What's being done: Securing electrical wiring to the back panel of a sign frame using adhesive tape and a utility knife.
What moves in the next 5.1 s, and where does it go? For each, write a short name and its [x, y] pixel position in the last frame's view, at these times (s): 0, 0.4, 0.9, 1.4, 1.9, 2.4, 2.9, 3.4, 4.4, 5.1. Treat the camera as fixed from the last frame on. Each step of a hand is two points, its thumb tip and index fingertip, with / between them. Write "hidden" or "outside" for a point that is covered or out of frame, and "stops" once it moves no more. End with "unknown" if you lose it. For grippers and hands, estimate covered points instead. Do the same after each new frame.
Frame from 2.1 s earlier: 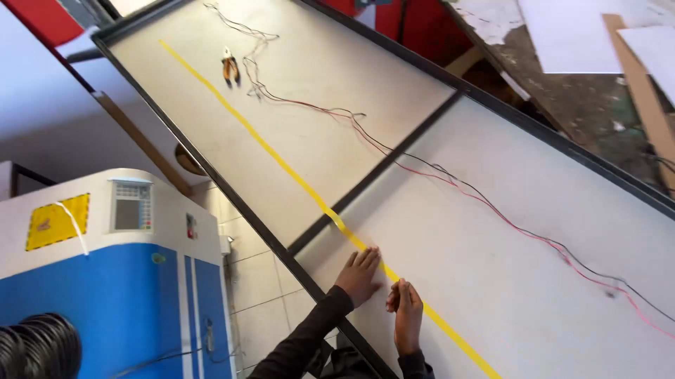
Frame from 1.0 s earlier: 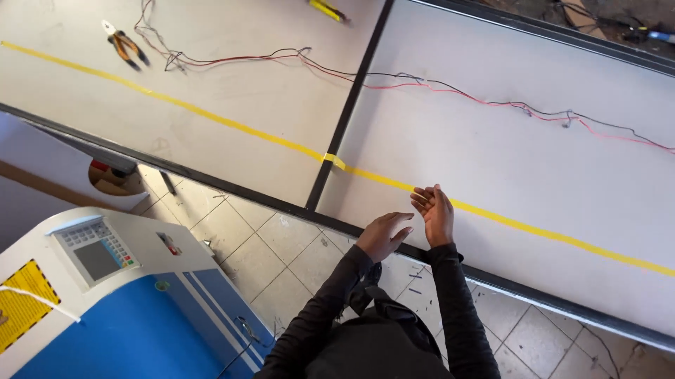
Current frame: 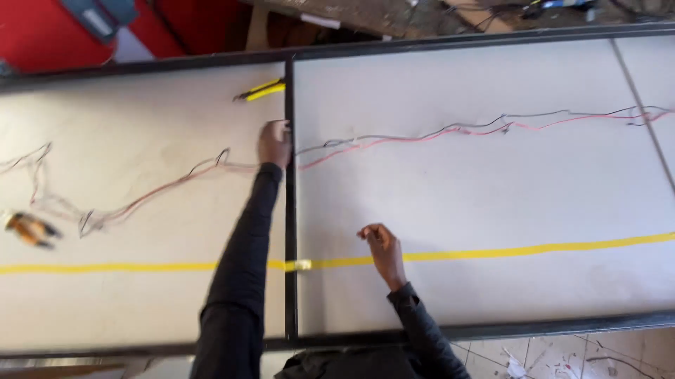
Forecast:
yellow utility knife: [262, 91] [272, 87] [351, 269] [326, 291] [316, 289] [284, 292] [274, 291] [257, 279] [242, 294] [233, 265]
left hand: [288, 128]/[287, 118] [263, 99]/[256, 90] [334, 251]/[349, 246] [317, 298]/[332, 279] [277, 276]/[264, 252] [289, 290]/[289, 252] [283, 291]/[283, 255] [271, 288]/[266, 252] [248, 264]/[215, 249] [200, 245]/[197, 245]
right hand: [366, 231]/[361, 232] [346, 238]/[342, 237] [376, 239]/[344, 254] [333, 277]/[321, 279] [317, 283]/[318, 279] [293, 286]/[297, 283] [278, 286]/[286, 283] [255, 285]/[274, 274] [241, 301]/[256, 283] [236, 272]/[248, 261]

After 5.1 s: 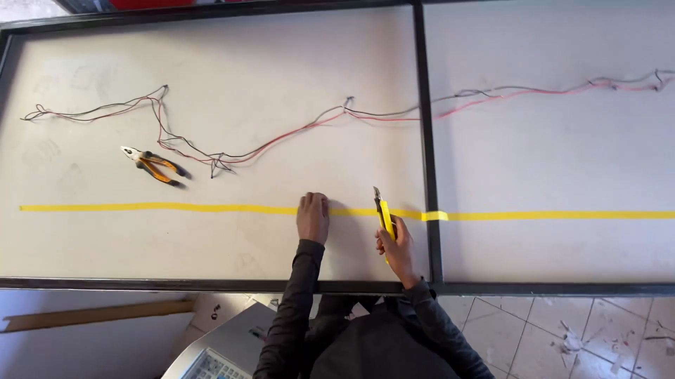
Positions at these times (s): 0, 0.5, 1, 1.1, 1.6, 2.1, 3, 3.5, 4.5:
yellow utility knife: [385, 219] [369, 210] [366, 216] [365, 221] [338, 209] [254, 184] [258, 185] [237, 184] [46, 221]
left hand: [326, 202]/[324, 202] [328, 199]/[329, 199] [332, 192]/[330, 193] [332, 197]/[334, 200] [334, 199]/[332, 200] [249, 193]/[249, 192] [160, 146]/[160, 139] [118, 214]/[122, 208] [50, 230]/[50, 208]
right hand: [379, 227]/[384, 217] [363, 213]/[364, 213] [361, 223]/[362, 219] [358, 228]/[360, 222] [331, 206]/[331, 214] [246, 184]/[251, 180] [247, 189]/[252, 187] [231, 179]/[235, 183] [47, 231]/[47, 205]

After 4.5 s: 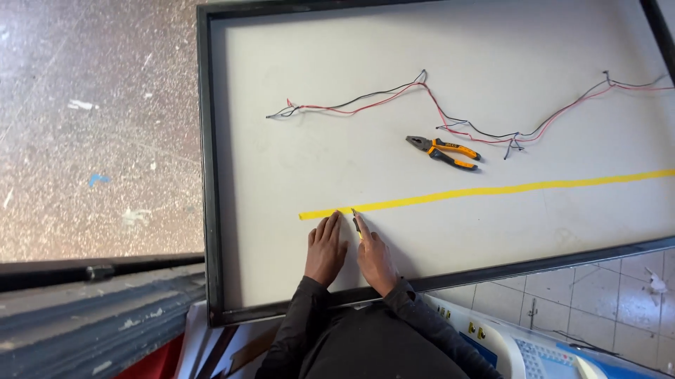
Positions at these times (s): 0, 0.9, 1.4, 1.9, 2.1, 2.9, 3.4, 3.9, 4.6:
yellow utility knife: [361, 232] [355, 232] [357, 236] [353, 233] [354, 229] [394, 229] [395, 227] [426, 229] [439, 230]
left hand: [346, 243]/[341, 219] [338, 236]/[340, 210] [342, 241]/[335, 216] [343, 234]/[337, 210] [340, 239]/[341, 210] [389, 240]/[380, 215] [382, 235]/[383, 208] [404, 232]/[396, 206] [424, 228]/[420, 201]
right hand: [364, 243]/[357, 215] [352, 245]/[346, 214] [358, 246]/[354, 217] [351, 241]/[346, 213] [348, 242]/[347, 212] [396, 238]/[391, 211] [396, 236]/[391, 210] [424, 239]/[421, 210] [444, 241]/[438, 214]

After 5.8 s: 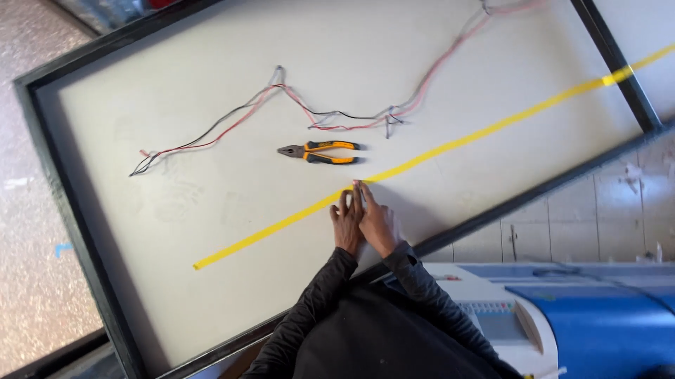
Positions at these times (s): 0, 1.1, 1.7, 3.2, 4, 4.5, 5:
yellow utility knife: [367, 204] [400, 188] [453, 194] [412, 168] [389, 180] [394, 181] [396, 179]
left hand: [360, 209]/[356, 184] [403, 197]/[393, 169] [426, 208]/[424, 175] [317, 213]/[318, 196] [199, 263]/[203, 262] [212, 264]/[213, 261] [218, 259]/[217, 266]
right hand: [366, 210]/[364, 181] [406, 190]/[399, 167] [447, 191]/[448, 165] [410, 186]/[429, 154] [378, 195]/[399, 177] [380, 191]/[398, 178] [386, 191]/[400, 181]

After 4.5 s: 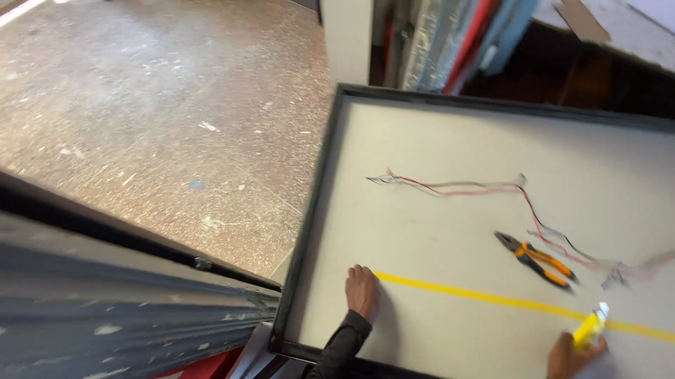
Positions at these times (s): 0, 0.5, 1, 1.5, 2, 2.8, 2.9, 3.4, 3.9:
yellow utility knife: [589, 328] [586, 327] [563, 340] [559, 346] stops
short piece of yellow tape: [379, 276] [386, 279] [392, 277] [409, 284] [459, 285] [422, 237] [416, 238] [410, 222] [419, 212]
left hand: [366, 280]/[368, 278] [378, 279]/[372, 285] [388, 274]/[385, 280] [400, 296]/[397, 294] [431, 251]/[424, 291] [425, 218]/[427, 231] [417, 220]/[419, 227] [413, 204]/[416, 206] [395, 162]/[402, 158]
right hand: [566, 327]/[599, 328] [565, 331]/[594, 332] [543, 341]/[582, 346] [419, 283]/[406, 298] [452, 269]/[441, 278] [418, 233]/[420, 220] [413, 233]/[412, 224] [411, 210]/[418, 205] [421, 199]/[420, 202]

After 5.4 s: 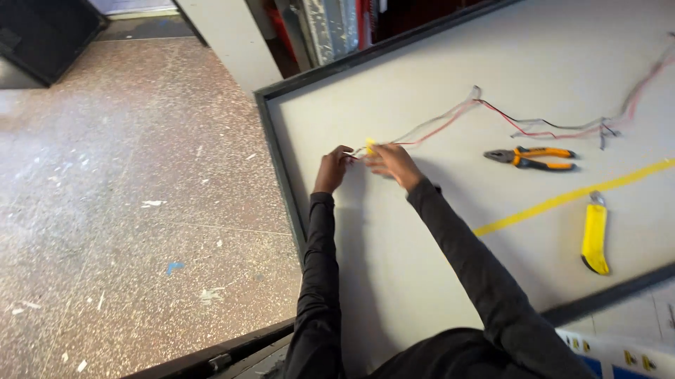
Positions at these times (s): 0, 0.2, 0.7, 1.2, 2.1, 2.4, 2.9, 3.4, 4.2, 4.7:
short piece of yellow tape: [370, 148] [372, 167] [381, 170] [393, 159] [391, 169] [376, 163] [378, 157] [376, 154] [372, 165] [364, 165]
left hand: [349, 160]/[354, 151] [351, 162]/[358, 153] [356, 145]/[359, 139] [396, 159]/[394, 155] [355, 149]/[361, 147] [355, 160]/[360, 153] [362, 153]/[363, 156] [358, 151]/[362, 155] [355, 154]/[360, 150] [356, 152]/[359, 145]
right hand: [371, 139]/[371, 148] [371, 160]/[369, 165] [381, 171]/[379, 167] [400, 158]/[390, 156] [380, 160]/[384, 165] [367, 147]/[367, 151] [374, 142]/[372, 144] [373, 140]/[370, 141] [360, 150]/[362, 153] [354, 156]/[359, 151]

